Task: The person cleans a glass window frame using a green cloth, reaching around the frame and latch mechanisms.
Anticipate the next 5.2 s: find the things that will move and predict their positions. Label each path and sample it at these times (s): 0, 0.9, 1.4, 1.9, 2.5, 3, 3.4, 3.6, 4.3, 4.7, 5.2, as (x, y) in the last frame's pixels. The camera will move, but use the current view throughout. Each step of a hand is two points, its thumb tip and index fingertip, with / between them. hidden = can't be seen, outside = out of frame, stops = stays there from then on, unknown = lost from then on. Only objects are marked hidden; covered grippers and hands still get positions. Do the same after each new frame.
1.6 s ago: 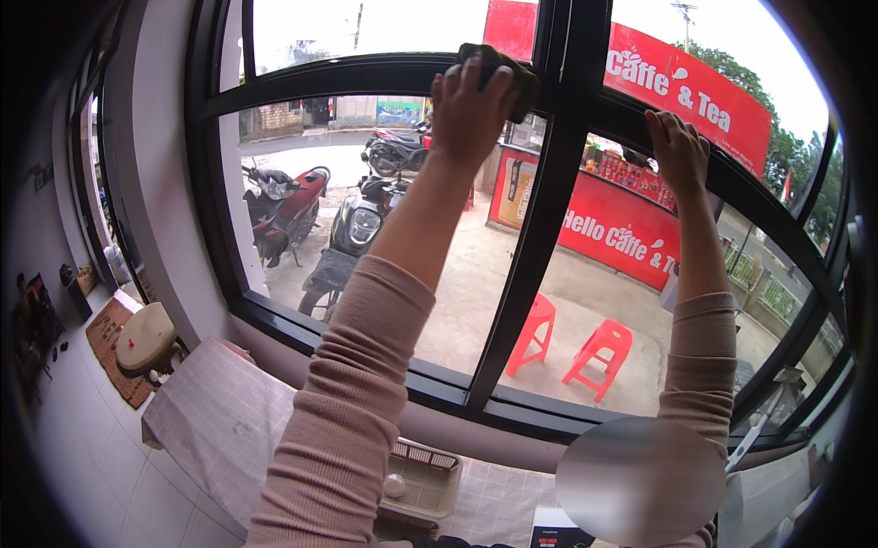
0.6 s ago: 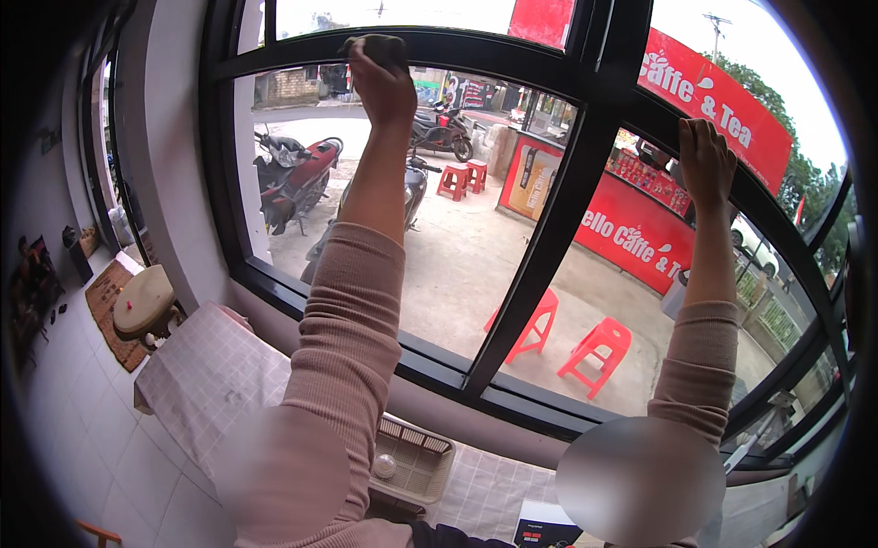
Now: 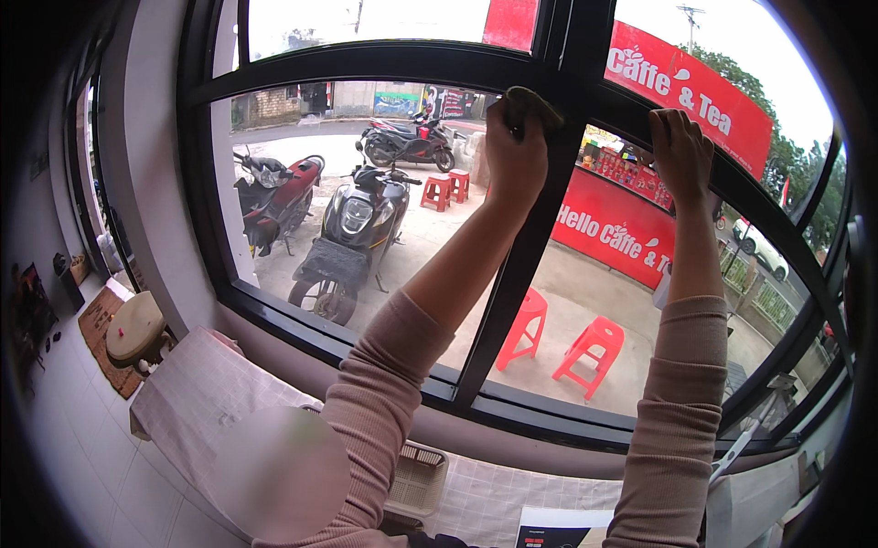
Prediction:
olive green cloth: (531, 110) (524, 204) (468, 391) (442, 386) (303, 467) outside hidden hidden (132, 433) (164, 384) (174, 102)
left hand: (531, 113)/(514, 100) (526, 214)/(526, 187) (462, 390)/(465, 373) (434, 404)/(444, 389) (297, 473)/(281, 423) unknown

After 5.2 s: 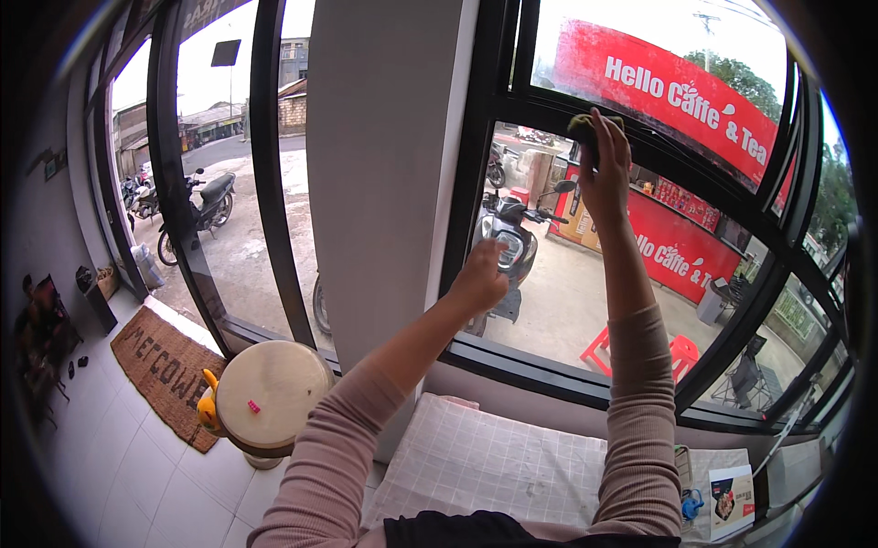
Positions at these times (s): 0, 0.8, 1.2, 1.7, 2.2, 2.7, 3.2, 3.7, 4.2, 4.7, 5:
olive green cloth: (590, 134) (642, 153) (553, 117) (749, 214) (750, 222) (552, 130) (496, 118) (524, 86) (659, 134) (534, 96) (673, 149)
left hand: (495, 274)/(503, 246) (493, 225)/(491, 211) (485, 222)/(485, 209) (478, 218)/(473, 207) (476, 222)/(470, 209) (486, 227)/(484, 217) (490, 227)/(487, 216) (489, 227)/(486, 218) (493, 228)/(490, 219) (488, 227)/(484, 221) (478, 221)/(474, 215)
right hand: (587, 146)/(594, 112) (631, 153)/(637, 141) (516, 135)/(521, 113) (737, 219)/(738, 208) (735, 205)/(758, 231) (527, 137)/(556, 116) (490, 143)/(479, 123) (523, 88)/(522, 74) (659, 124)/(665, 127) (535, 99)/(545, 100) (673, 150)/(680, 153)

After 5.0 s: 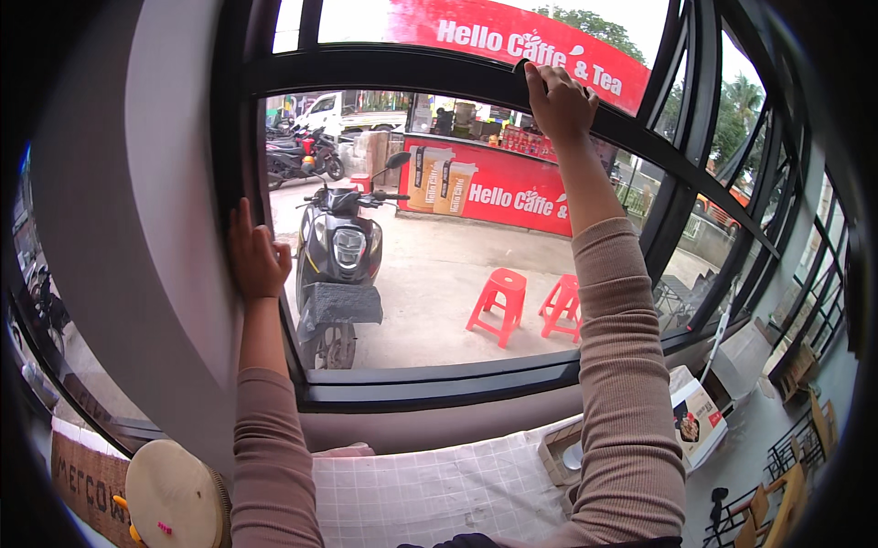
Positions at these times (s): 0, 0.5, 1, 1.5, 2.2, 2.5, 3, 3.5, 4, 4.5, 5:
olive green cloth: (528, 70) (583, 94) (622, 115) (451, 541) outside hidden hidden outside (713, 302) (537, 96) (560, 113)
left hand: (271, 240)/(262, 236) (269, 257)/(259, 241) (276, 266)/(263, 260) outside/(367, 515) outside unknown
right hand: (528, 70)/(539, 75) (680, 141)/(687, 147) (631, 120)/(625, 110) (491, 537)/(475, 512) unknown

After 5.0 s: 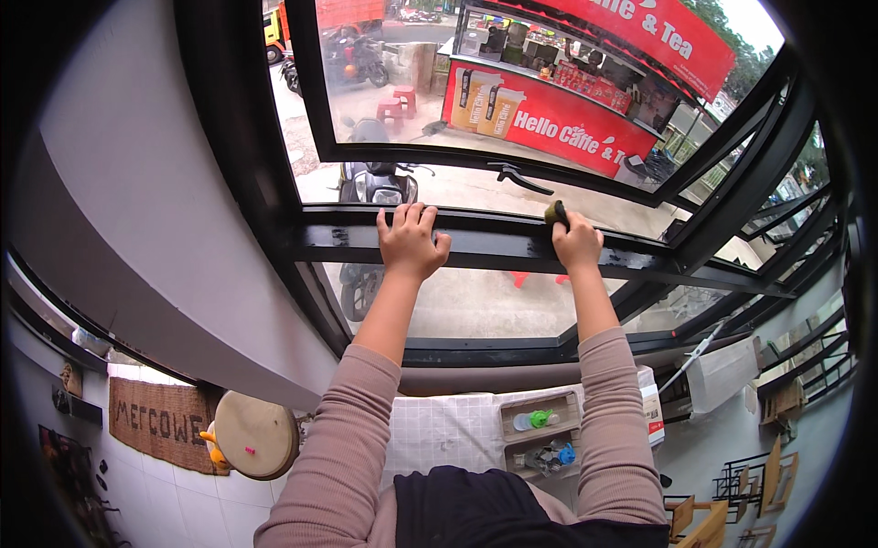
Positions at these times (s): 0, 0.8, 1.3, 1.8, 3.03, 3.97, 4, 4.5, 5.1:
olive green cloth: (557, 216) (536, 213) (654, 232) (491, 206) (591, 228) (790, 116) (793, 110) (676, 261) (736, 198)
left hand: (438, 235)/(430, 210) (429, 235)/(421, 213) (429, 238)/(426, 212) (431, 241)/(425, 224) (429, 242)/(424, 230) (418, 243)/(412, 212) stops
right hand: (561, 223)/(562, 214) (540, 223)/(542, 215) (660, 237)/(660, 234) (505, 221)/(490, 192) (609, 241)/(594, 221) (800, 129)/(794, 116) (805, 120)/(798, 107) (674, 270)/(673, 264) (740, 211)/(735, 199)

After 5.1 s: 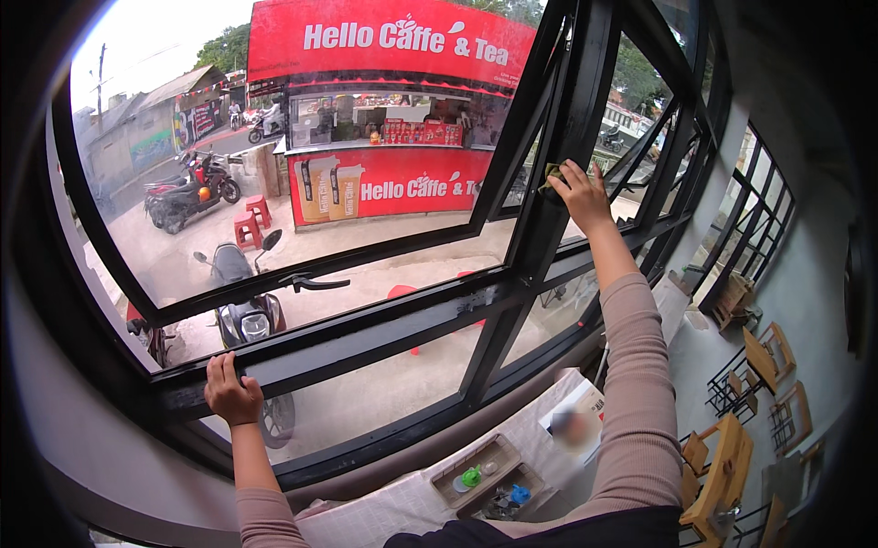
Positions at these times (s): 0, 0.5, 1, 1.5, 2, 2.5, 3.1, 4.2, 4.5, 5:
olive green cloth: (554, 178) (582, 60) outside (584, 86) (523, 274) (521, 199) hidden (188, 369) (147, 373) hidden
right hand: (564, 188)/(554, 179) (591, 61)/(587, 52) outside (570, 111)/(573, 82) (528, 293)/(517, 283) (526, 214)/(525, 204) (531, 169)/(533, 156) (192, 392)/(178, 362) (142, 377)/(148, 356) unknown

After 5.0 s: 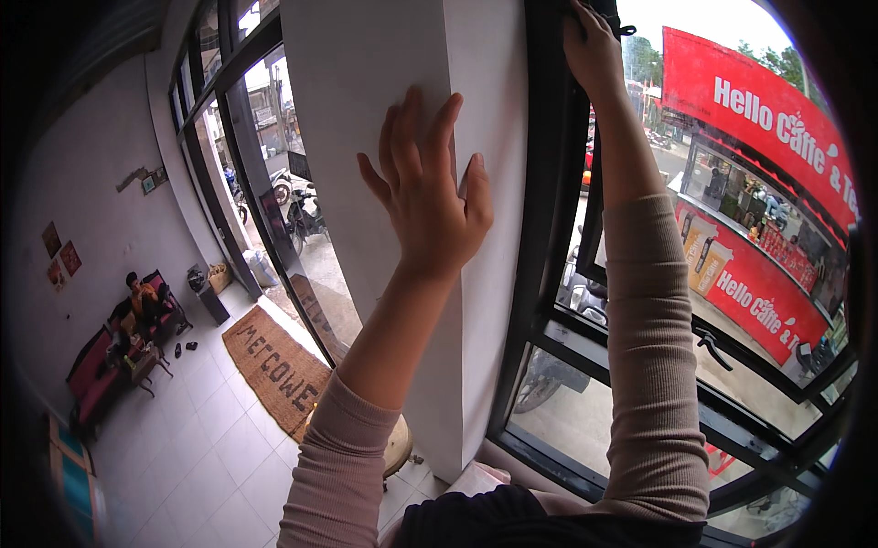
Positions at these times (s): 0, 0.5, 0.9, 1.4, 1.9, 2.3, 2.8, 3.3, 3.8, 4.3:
olive green cloth: (590, 16) (560, 276) (581, 152) (546, 307) (569, 153) outside outside (600, 102) (558, 296) (625, 292)
left hand: (475, 161)/(456, 100) (474, 161)/(454, 101) (476, 161)/(451, 104) (471, 157)/(436, 105) (476, 163)/(439, 113) (477, 168)/(444, 118) (482, 169)/(456, 120) (474, 164)/(450, 113) (471, 157)/(446, 106) (591, 273)/(577, 255)
right hand: (574, 21)/(577, 3) (546, 281)/(554, 257) (561, 165)/(572, 138) (525, 328)/(536, 301) (557, 160)/(567, 137) outside outside (600, 105)/(588, 102) (557, 297)/(557, 288) (617, 311)/(617, 290)

